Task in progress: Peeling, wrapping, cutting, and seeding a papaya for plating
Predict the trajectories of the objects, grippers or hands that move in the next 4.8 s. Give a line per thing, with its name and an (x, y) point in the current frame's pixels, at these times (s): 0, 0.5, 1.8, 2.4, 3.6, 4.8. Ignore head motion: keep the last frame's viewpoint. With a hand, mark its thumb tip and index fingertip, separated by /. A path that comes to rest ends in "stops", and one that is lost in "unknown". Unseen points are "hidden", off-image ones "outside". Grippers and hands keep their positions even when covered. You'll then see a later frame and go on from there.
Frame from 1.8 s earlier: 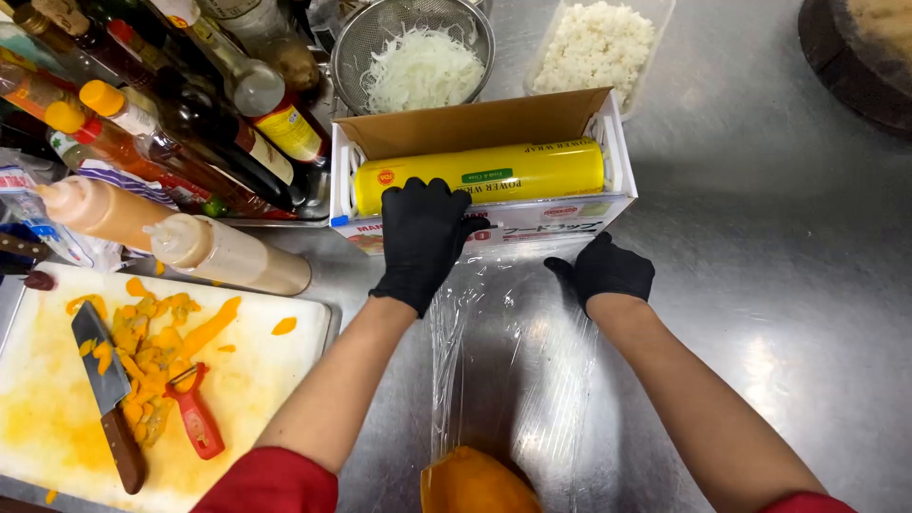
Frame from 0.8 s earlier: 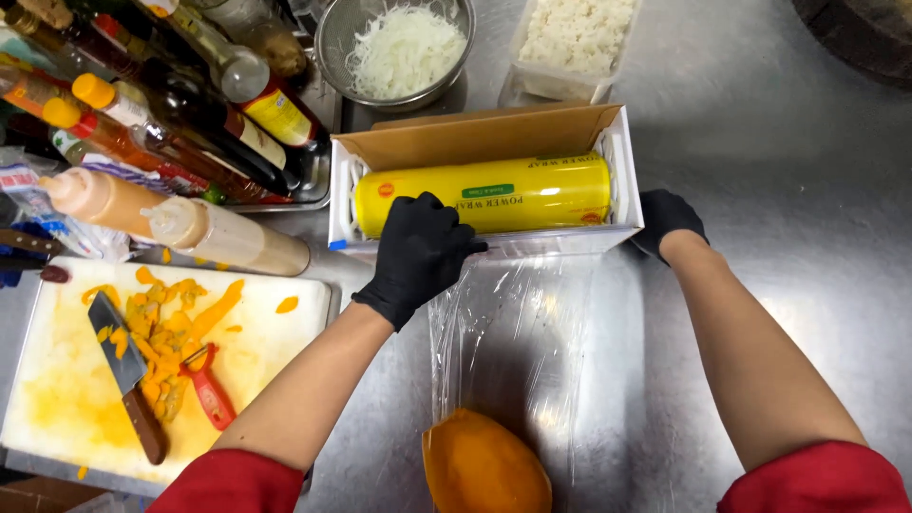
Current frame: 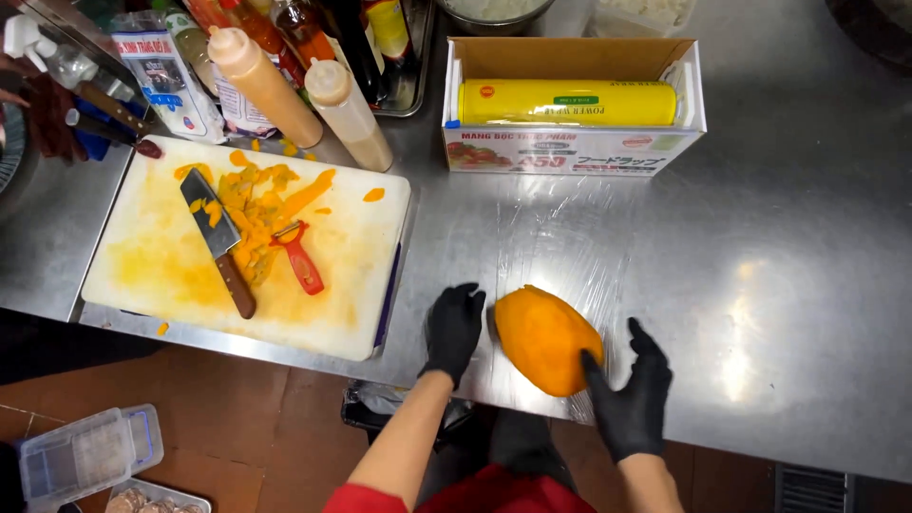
peeled orange papaya: (547, 339) (547, 339) (547, 339) (550, 338) (561, 275) (545, 274)
wooden-handled kitchen knife: (218, 239) (218, 239) (218, 239) (218, 239) (208, 232) (279, 325)
left hand: (480, 295)/(476, 286) (494, 269)/(484, 272) (450, 285)/(442, 289) (540, 278)/(535, 285) (245, 278)/(230, 281) (247, 293)/(254, 278)
right hand: (588, 358)/(635, 322) (599, 317)/(616, 323) (631, 330)/(638, 320) (585, 317)/(573, 319) (536, 321)/(534, 307) (283, 337)/(311, 353)

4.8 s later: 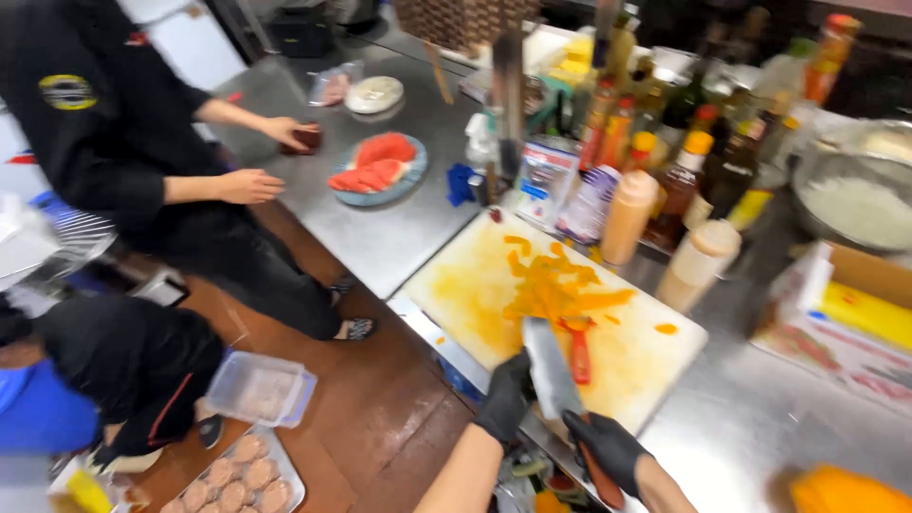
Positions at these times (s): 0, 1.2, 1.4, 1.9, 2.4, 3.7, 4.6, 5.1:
peeled orange papaya: (851, 494) (851, 494) (851, 494) outside outside outside outside outside
wooden-handled kitchen knife: (561, 399) outside outside outside outside hidden outside outside
left hand: (532, 354)/(537, 345) (522, 281)/(538, 262) (579, 315)/(584, 274) outside outside (599, 370)/(582, 327) outside/(808, 510) outside/(829, 512)
right hand: (563, 412)/(578, 440) outside outside outside outside unknown

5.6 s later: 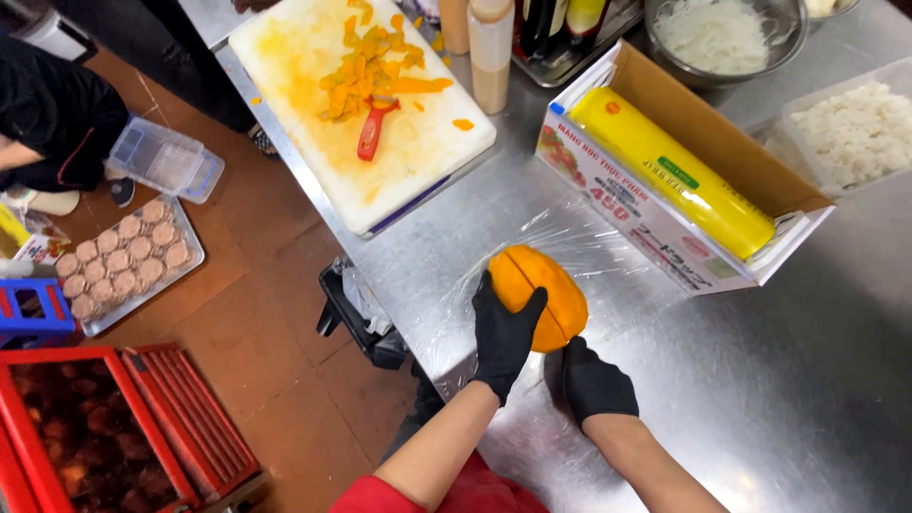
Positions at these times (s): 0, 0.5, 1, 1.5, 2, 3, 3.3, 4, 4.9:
peeled orange papaya: (539, 296) (512, 317) (511, 326) (512, 329) (509, 329) (502, 329) (478, 345) (475, 352) (474, 355)
wooden-handled kitchen knife: (550, 321) (555, 321) (568, 326) (580, 335) (527, 359) (513, 357) (514, 365) (540, 366) (551, 410)
left hand: (543, 288)/(493, 264) (510, 300)/(471, 285) (486, 321)/(459, 301) (488, 329)/(454, 305) (490, 329)/(479, 315) (490, 329)/(472, 318) (471, 332)/(449, 319) (440, 323)/(441, 287) (443, 355)/(437, 337)
right hand: (569, 361)/(577, 358) (574, 364)/(579, 354) (579, 356)/(589, 352) (588, 374)/(592, 379) (546, 393)/(549, 388) (536, 386)/(539, 386) (536, 385)/(542, 383) (557, 404)/(565, 404) (570, 449)/(584, 419)

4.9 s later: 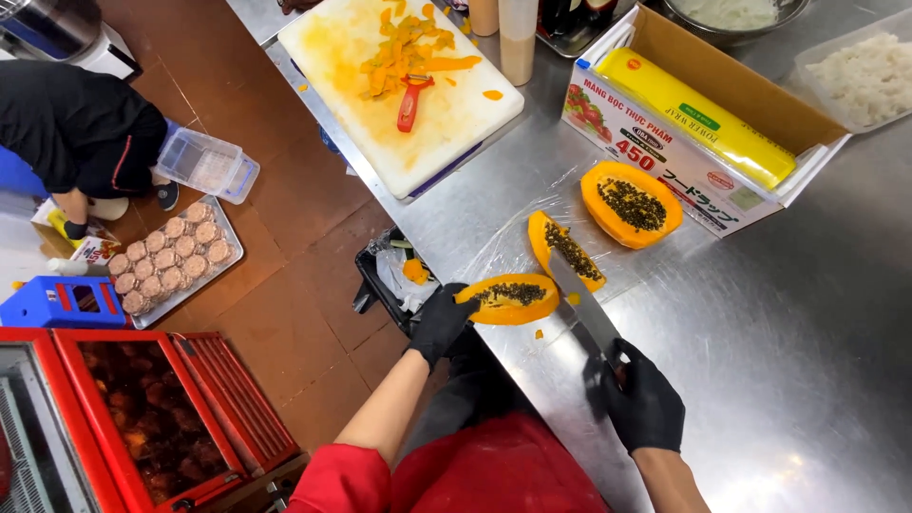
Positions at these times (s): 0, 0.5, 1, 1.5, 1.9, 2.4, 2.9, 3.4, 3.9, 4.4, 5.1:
peeled orange papaya: (509, 298) (507, 302) (522, 299) (529, 295) (509, 299) (524, 297) (510, 298) (507, 303) (497, 309) (441, 296) (317, 252)
wooden-handled kitchen knife: (587, 311) (577, 331) (604, 366) (595, 352) (588, 338) (588, 338) (589, 334) (606, 348) stops
left hand: (478, 303)/(472, 291) (487, 322)/(485, 314) (519, 299)/(507, 264) (518, 288)/(515, 277) (503, 294)/(490, 262) (519, 293)/(510, 273) (502, 292)/(479, 274) (495, 319)/(486, 310) (492, 331)/(491, 321) (440, 320)/(434, 293) (307, 260)/(316, 255)
right hand: (605, 370)/(616, 347) (603, 391)/(610, 365) (624, 418)/(641, 385) (608, 401)/(625, 377) (603, 384)/(616, 360) (590, 378)/(614, 369) (586, 370)/(612, 354) (536, 305)/(553, 288) (507, 290)/(535, 280) (417, 306)/(462, 242) (326, 244)/(354, 222)

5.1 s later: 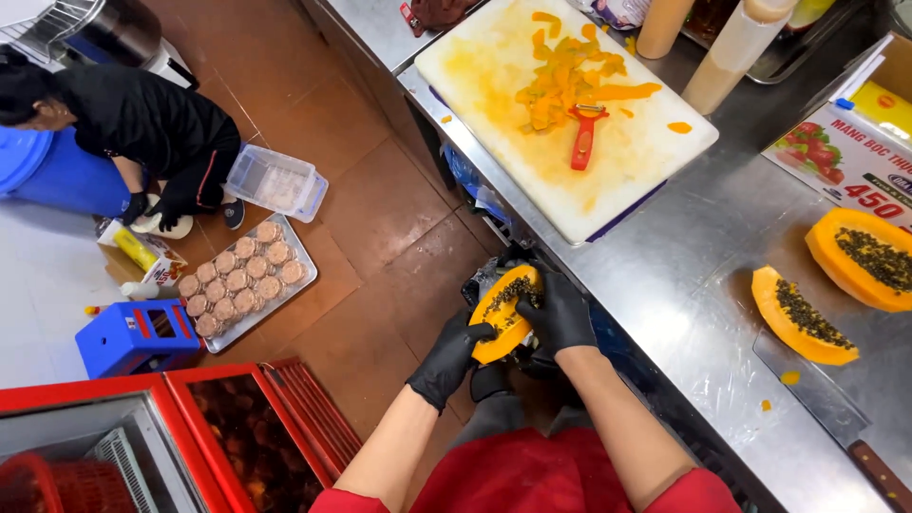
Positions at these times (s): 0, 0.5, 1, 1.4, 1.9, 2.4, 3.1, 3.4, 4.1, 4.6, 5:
peeled orange papaya: (504, 311) (486, 287) (488, 285) (485, 283) (500, 287) (501, 292) (490, 293) (504, 293) (495, 305) (494, 292) (497, 292)
left hand: (512, 327)/(500, 313) (500, 305)/(485, 283) (495, 288)/(487, 276) (487, 288)/(480, 277) (508, 285)/(499, 270) (505, 296)/(497, 281) (504, 305)/(493, 285) (520, 323)/(516, 283) (519, 317)/(507, 299) (514, 315)/(505, 284) (512, 310)/(504, 279)
right hand: (513, 302)/(536, 275) (477, 292)/(514, 240) (513, 265)/(518, 251) (546, 256)/(548, 254) (517, 274)/(539, 267) (528, 263)/(536, 269) (504, 281)/(537, 243) (493, 301)/(535, 242) (512, 285)/(521, 254) (483, 280)/(509, 246) (514, 267)/(524, 251)

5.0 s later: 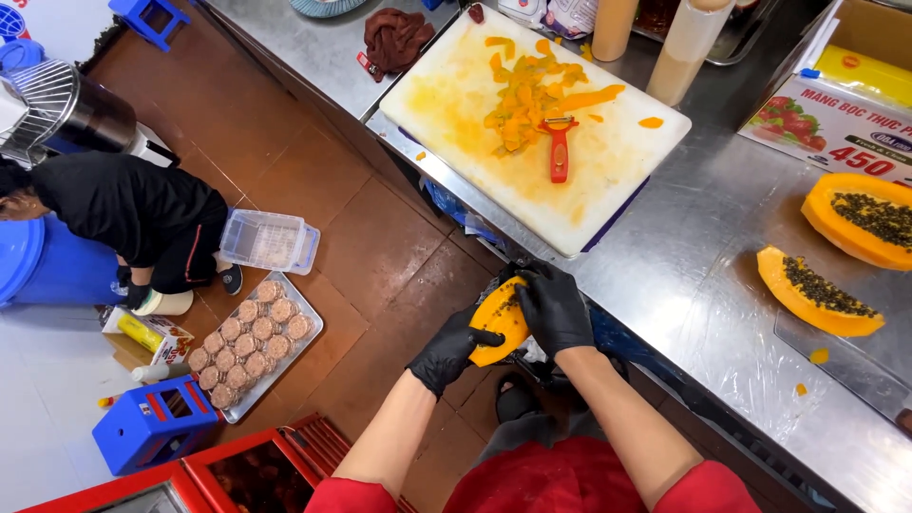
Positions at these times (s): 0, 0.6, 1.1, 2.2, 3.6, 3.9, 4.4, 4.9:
left hand: (518, 336)/(505, 304) (522, 332)/(506, 304) (511, 334)/(497, 305) (499, 315)/(488, 295) (519, 332)/(500, 301) (514, 331)/(496, 304) (510, 331)/(492, 308) (505, 334)/(491, 307)
right hand: (512, 291)/(519, 272) (523, 289)/(521, 273) (517, 300)/(525, 272) (504, 306)/(534, 263) (518, 276)/(525, 268) (510, 279)/(522, 268) (531, 275)/(539, 262) (513, 300)/(527, 277)

